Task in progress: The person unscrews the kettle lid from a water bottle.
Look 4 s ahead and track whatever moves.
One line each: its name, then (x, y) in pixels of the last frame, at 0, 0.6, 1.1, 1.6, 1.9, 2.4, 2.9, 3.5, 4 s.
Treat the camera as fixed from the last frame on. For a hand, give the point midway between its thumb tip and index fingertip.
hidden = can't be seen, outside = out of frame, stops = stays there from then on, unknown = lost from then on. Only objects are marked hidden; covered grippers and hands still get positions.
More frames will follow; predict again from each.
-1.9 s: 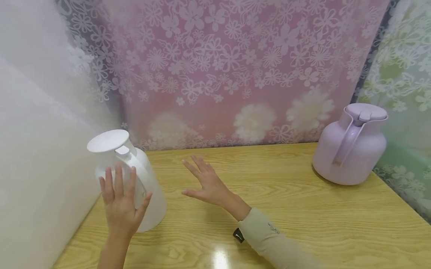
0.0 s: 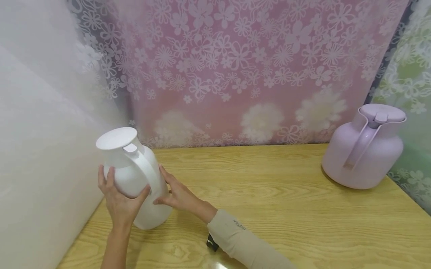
white thermos kettle: (138, 185) (147, 183) (159, 178) (173, 175) (180, 174) (193, 172) (202, 170) (216, 169) (222, 169)
white round kettle lid: (117, 139) (129, 136) (144, 132) (162, 128) (171, 126) (186, 124) (198, 123) (212, 122) (218, 122)
left hand: (136, 177) (146, 175) (158, 171) (173, 168) (180, 167) (193, 164) (203, 163) (216, 161) (221, 161)
right hand: (163, 183) (171, 182) (182, 180) (196, 179) (203, 178) (214, 176) (224, 176) (236, 176) (241, 177)

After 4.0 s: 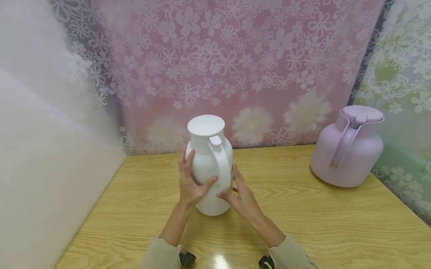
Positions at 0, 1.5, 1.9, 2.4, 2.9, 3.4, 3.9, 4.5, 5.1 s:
left hand: (210, 164) (212, 165) (213, 166) (205, 163) (202, 162) (199, 159) (211, 134) (236, 130) (234, 135)
right hand: (231, 179) (234, 180) (234, 178) (244, 166) (225, 165) stops

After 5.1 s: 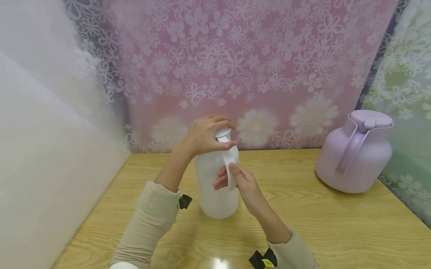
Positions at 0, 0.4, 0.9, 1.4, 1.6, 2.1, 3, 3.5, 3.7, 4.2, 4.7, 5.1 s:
left hand: (240, 136) (240, 134) (243, 133) (242, 120) (242, 119) (234, 131) (235, 127) (233, 126) (235, 126) (237, 126) (236, 125) (235, 121)

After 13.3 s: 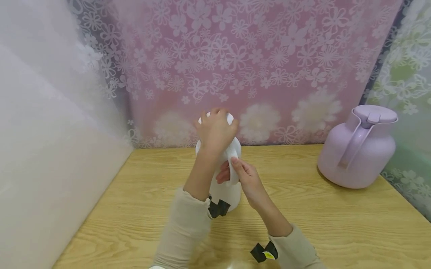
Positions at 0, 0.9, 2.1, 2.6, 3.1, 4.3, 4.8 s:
white round kettle lid: (217, 120) (217, 121) (216, 122) (215, 122) (216, 120) (189, 113) (176, 124)
left hand: (237, 116) (230, 119) (220, 120) (218, 120) (219, 117) (192, 110) (180, 122)

